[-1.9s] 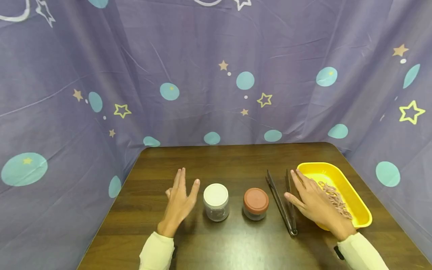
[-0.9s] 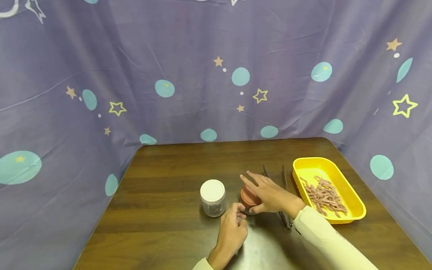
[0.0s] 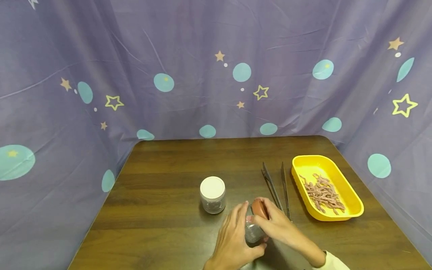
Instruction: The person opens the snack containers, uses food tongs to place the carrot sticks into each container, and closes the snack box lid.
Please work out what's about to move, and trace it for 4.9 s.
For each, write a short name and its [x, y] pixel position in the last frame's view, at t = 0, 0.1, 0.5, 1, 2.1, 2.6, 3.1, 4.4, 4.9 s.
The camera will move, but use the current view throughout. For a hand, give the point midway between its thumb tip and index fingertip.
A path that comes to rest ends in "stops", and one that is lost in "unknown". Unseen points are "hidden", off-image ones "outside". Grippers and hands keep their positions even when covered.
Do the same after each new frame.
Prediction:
reddish-brown round lid: [260, 211] [259, 215] [256, 226] [249, 236] [246, 250] [252, 247] [279, 240] [274, 252] [274, 252]
short clear jar: [253, 230] [253, 232] [248, 240] [239, 244] [231, 254] [238, 252] [242, 245] [241, 234] [253, 196]
left hand: [250, 222] [251, 223] [245, 234] [248, 241] [247, 253] [248, 248] [243, 245] [241, 233] [205, 213]
right hand: [247, 208] [246, 211] [245, 219] [238, 227] [241, 250] [241, 246] [266, 237] [230, 232] [244, 194]

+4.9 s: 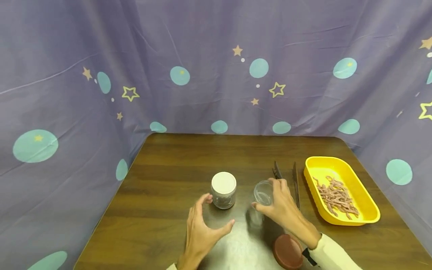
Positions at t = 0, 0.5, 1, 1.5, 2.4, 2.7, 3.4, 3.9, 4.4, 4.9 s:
white round lid: [223, 183] [223, 183] [223, 183] [224, 183] [222, 184] [224, 185] [230, 193] [232, 204] [231, 214] [232, 219]
tall clear jar: [224, 198] [223, 196] [223, 197] [223, 197] [220, 197] [221, 198] [224, 209] [225, 216] [224, 225] [225, 229]
left hand: [217, 208] [216, 187] [218, 189] [218, 188] [219, 190] [221, 191] [225, 199] [228, 207] [229, 219] [231, 225]
right hand: [256, 192] [255, 188] [256, 188] [240, 179] [215, 182] [217, 183] [222, 190] [223, 199] [222, 209] [222, 218]

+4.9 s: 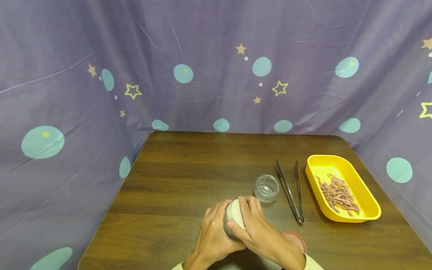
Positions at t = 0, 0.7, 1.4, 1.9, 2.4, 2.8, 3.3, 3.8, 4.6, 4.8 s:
white round lid: [236, 214] [241, 223] [241, 217] [242, 228] [240, 213] [238, 216] [238, 214] [240, 221] [254, 222] [248, 231]
tall clear jar: [229, 225] [230, 230] [233, 226] [229, 232] [232, 224] [228, 226] [229, 224] [226, 226] [219, 213] [220, 213]
left hand: [235, 220] [238, 226] [236, 221] [236, 228] [231, 217] [232, 221] [230, 217] [234, 223] [219, 211] [220, 210]
right hand: [226, 213] [234, 215] [231, 213] [230, 223] [233, 205] [229, 211] [227, 207] [226, 216] [241, 216] [235, 228]

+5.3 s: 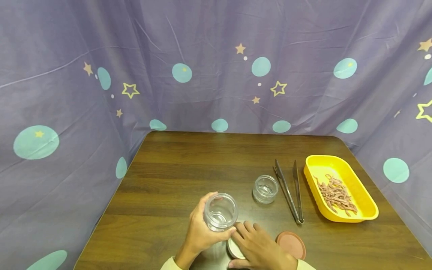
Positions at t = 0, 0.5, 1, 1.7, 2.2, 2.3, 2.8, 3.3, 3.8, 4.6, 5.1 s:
tall clear jar: [220, 213] [220, 213] [221, 210] [224, 211] [230, 194] [231, 191] [228, 186] stops
left hand: [220, 210] [219, 210] [220, 209] [224, 209] [216, 206] [215, 206] [209, 207] [209, 213] [249, 197] [271, 179] [264, 183]
right hand: [225, 249] [225, 251] [234, 214] [215, 206] [223, 188] [225, 184] [221, 180] [227, 178] [262, 198] [318, 195] [324, 184]

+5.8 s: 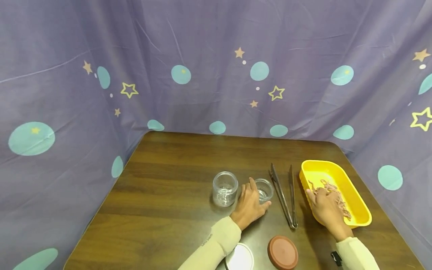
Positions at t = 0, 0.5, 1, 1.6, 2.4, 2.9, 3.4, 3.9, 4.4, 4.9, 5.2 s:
metal food tongs: [287, 197] [287, 197] [287, 194] [287, 194] [287, 194] [297, 197] [322, 195] [348, 205] [350, 211] [348, 213] [348, 215]
right hand: [308, 193] [289, 183] [280, 195] [284, 196] [284, 196] [293, 198] [317, 197] [345, 206] [351, 212] [349, 216] [348, 219]

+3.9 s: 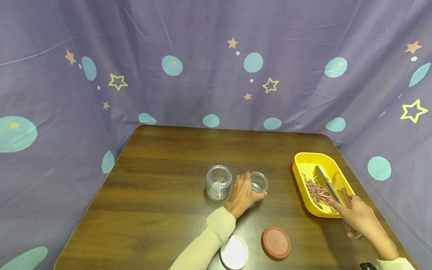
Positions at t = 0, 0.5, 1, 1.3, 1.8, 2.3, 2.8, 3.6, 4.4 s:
metal food tongs: [340, 197] [342, 202] [340, 205] [340, 206] [341, 207] [347, 207] [347, 200] [296, 191] [289, 195]
bunch of pale carrot sticks: hidden hidden hidden [321, 187] [321, 186] [321, 184] [317, 176] [262, 169] [257, 183]
right hand: [337, 198] [342, 204] [341, 207] [340, 210] [338, 212] [342, 212] [338, 209] [288, 201] [284, 201]

